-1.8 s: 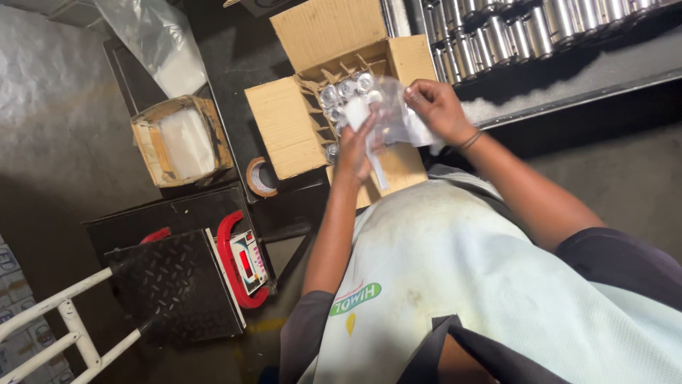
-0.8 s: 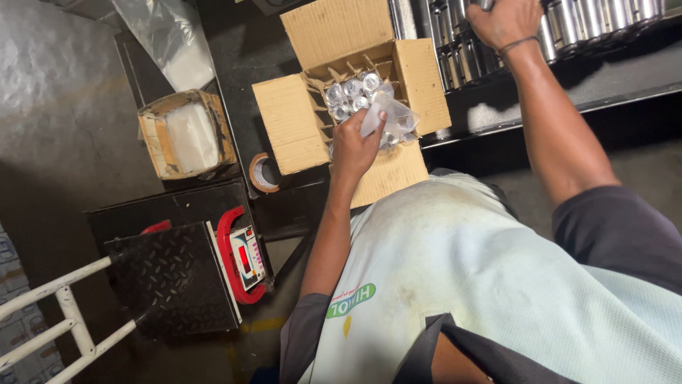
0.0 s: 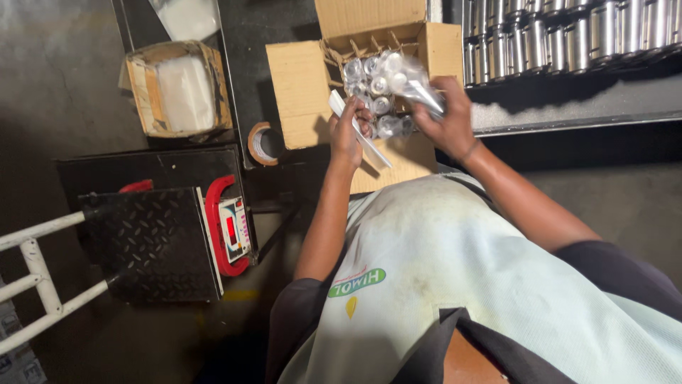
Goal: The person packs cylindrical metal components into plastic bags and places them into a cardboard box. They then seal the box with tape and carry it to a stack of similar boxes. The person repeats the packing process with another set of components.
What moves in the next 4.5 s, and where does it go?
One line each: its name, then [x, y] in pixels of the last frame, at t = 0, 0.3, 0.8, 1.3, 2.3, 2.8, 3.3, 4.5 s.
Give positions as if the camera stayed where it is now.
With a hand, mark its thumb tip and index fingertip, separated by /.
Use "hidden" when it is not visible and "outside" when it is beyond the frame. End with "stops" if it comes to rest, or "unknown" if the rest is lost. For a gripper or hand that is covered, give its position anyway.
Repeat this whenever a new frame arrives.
stack of plastic bags: [357, 130] [361, 152] [375, 132] [366, 108] [349, 149] [339, 171] [353, 143] [364, 119]
clear plastic bag: [410, 85] [407, 110] [406, 107] stops
steel cylinder: [422, 95] [407, 108] [406, 106] stops
clear plastic bag: hidden hidden [407, 105] [380, 89] [380, 141] [341, 108] hidden [342, 109]
steel cylinder: hidden hidden hidden hidden [382, 130] hidden hidden [342, 109]
left hand: [354, 97]/[360, 104] [359, 127]/[360, 121] [380, 107]/[385, 96] [375, 110]/[368, 116] [343, 116]/[348, 115] [328, 147]/[334, 142] [347, 129]/[350, 115] [389, 109]/[388, 104]
right hand: [418, 102]/[428, 80] [402, 115]/[411, 95] [406, 95]/[405, 99] [478, 80]/[499, 66] [387, 122]/[382, 126] [337, 107]/[330, 90] [368, 124]/[368, 112] [428, 100]/[421, 104]

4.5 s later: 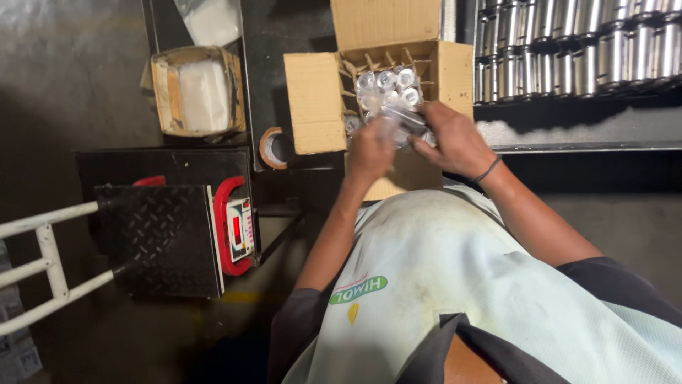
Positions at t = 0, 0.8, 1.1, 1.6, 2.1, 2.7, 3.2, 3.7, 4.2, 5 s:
stack of plastic bags: [373, 130] [348, 163] [358, 145] [389, 149] [376, 117] [382, 138] [340, 173] [344, 170] hidden hidden
clear plastic bag: [390, 115] [349, 104] stops
steel cylinder: [405, 117] [366, 107] [351, 103] stops
clear plastic bag: hidden hidden hidden [412, 140] [394, 103] [391, 130] [348, 89] stops
steel cylinder: hidden hidden hidden hidden hidden [406, 121] [387, 109] [368, 97] [349, 85] [349, 85]
clear plastic bag: hidden hidden hidden hidden hidden hidden hidden hidden [390, 134] [423, 130]
left hand: [398, 122]/[397, 117] [339, 143]/[343, 134] [360, 127]/[359, 114] [404, 124]/[399, 124] [390, 109]/[381, 108] [392, 129]/[396, 134] [332, 142]/[338, 152] [336, 143]/[340, 141] [372, 125]/[373, 117] [417, 119]/[412, 133]
right hand: [437, 115]/[431, 119] [355, 104]/[340, 86] [375, 129]/[377, 116] [427, 131]/[420, 102] unknown

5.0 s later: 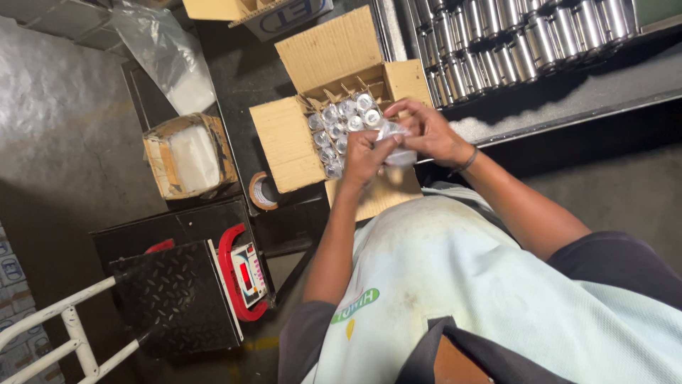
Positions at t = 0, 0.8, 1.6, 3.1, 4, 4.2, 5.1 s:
clear plastic bag: [395, 144] [363, 138] [326, 108] [343, 108] [340, 110] stops
steel cylinder: hidden [380, 129] [326, 108] [342, 107] [339, 109] stops
left hand: [387, 136]/[385, 149] [374, 133]/[376, 136] [312, 184]/[321, 190] [202, 163]/[197, 159] [211, 168]/[210, 169] [213, 172]/[211, 175] [208, 171]/[205, 170]
right hand: [411, 127]/[416, 89] [391, 138]/[382, 120] [310, 103]/[318, 87] [359, 130]/[360, 123] [355, 134]/[358, 127] [353, 134]/[357, 127] [350, 130]/[353, 124]

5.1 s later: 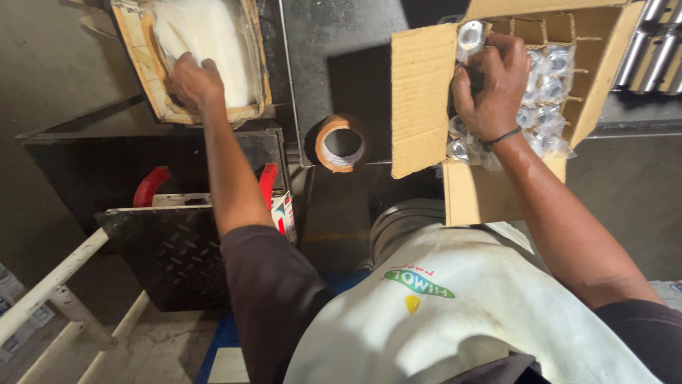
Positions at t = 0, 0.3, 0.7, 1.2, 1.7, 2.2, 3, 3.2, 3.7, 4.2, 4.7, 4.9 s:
stack of plastic bags: [202, 48] [218, 54] [444, 181] [604, 215] [609, 205] [593, 169] [553, 140] [532, 150] [577, 166] [605, 152] [529, 160] [472, 187]
clear plastic bag: hidden hidden hidden hidden hidden hidden hidden [621, 92] [565, 147] [566, 85] [542, 124] [559, 117]
steel cylinder: hidden hidden hidden hidden hidden hidden hidden hidden hidden hidden [556, 114] [580, 123]
left hand: [202, 60]/[197, 59] [214, 54]/[213, 64] [387, 168]/[388, 153] [492, 206]/[505, 137] [492, 176]/[512, 154] [526, 88]/[526, 61] [524, 91]/[521, 69] [504, 103]/[514, 84] [559, 122]/[546, 113] [527, 112]/[524, 91] [499, 97]/[503, 95] [433, 112]/[433, 118]
right hand: [465, 73]/[475, 66] [461, 70]/[469, 62] [480, 91]/[480, 61] [585, 181]/[563, 125] [584, 179]/[575, 164] [539, 187]/[546, 152] [540, 117]/[544, 113] [626, 80]/[602, 98] [582, 124]/[579, 80] outside [559, 121]/[541, 108] [552, 120]/[563, 90]

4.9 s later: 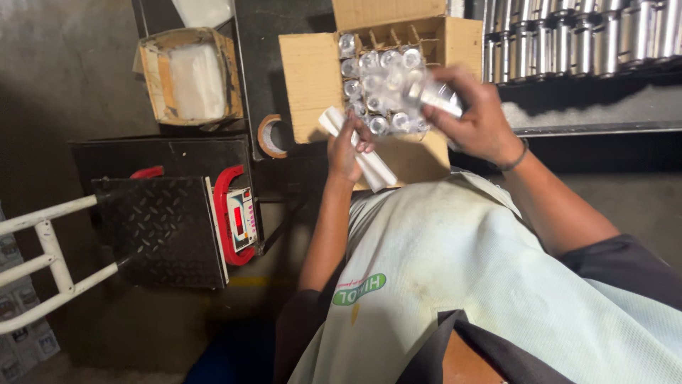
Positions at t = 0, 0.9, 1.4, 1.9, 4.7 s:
stack of plastic bags: [358, 149] [393, 100] [410, 117] [380, 109] [366, 150]
clear plastic bag: [418, 93] [365, 41] stops
steel cylinder: [435, 97] [365, 41] stops
clear plastic bag: hidden [418, 112] [380, 108] [405, 94] [384, 41]
left hand: [354, 115]/[357, 121] [405, 104]/[398, 100] [432, 118]/[426, 123] [399, 109]/[388, 115] [370, 131]/[374, 123]
right hand: [422, 101]/[425, 78] [426, 118]/[433, 92] [431, 140]/[419, 100] [512, 51]/[528, 36] [382, 56]/[394, 66]

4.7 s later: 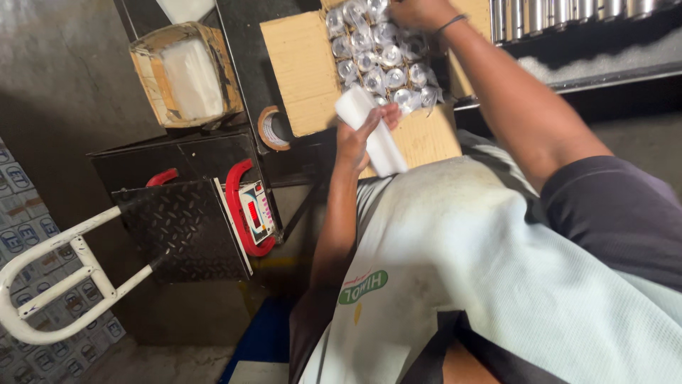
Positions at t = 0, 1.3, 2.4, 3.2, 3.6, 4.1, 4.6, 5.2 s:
stack of plastic bags: [372, 130] [403, 91] [396, 97] [377, 99] [397, 100] [417, 105] [423, 89] [409, 82]
clear plastic bag: hidden [433, 75] [454, 97] [442, 84] hidden hidden hidden hidden
steel cylinder: hidden hidden [469, 71] [442, 84] hidden hidden hidden hidden
clear plastic bag: hidden hidden hidden hidden hidden [437, 105] [450, 88] [441, 58]
left hand: [374, 110]/[378, 100] [422, 87]/[414, 91] [427, 91]/[408, 66] [405, 81]/[399, 68] [394, 82]/[399, 67] [454, 92]/[444, 93] [441, 94]/[436, 93] [432, 78]/[429, 74]
right hand: [378, 24]/[393, 33] [599, 48]/[611, 44] [466, 88]/[457, 75] [442, 93]/[448, 68] [427, 84]/[435, 74] [452, 98]/[450, 65] [475, 86]/[477, 47] [516, 73]/[510, 75]

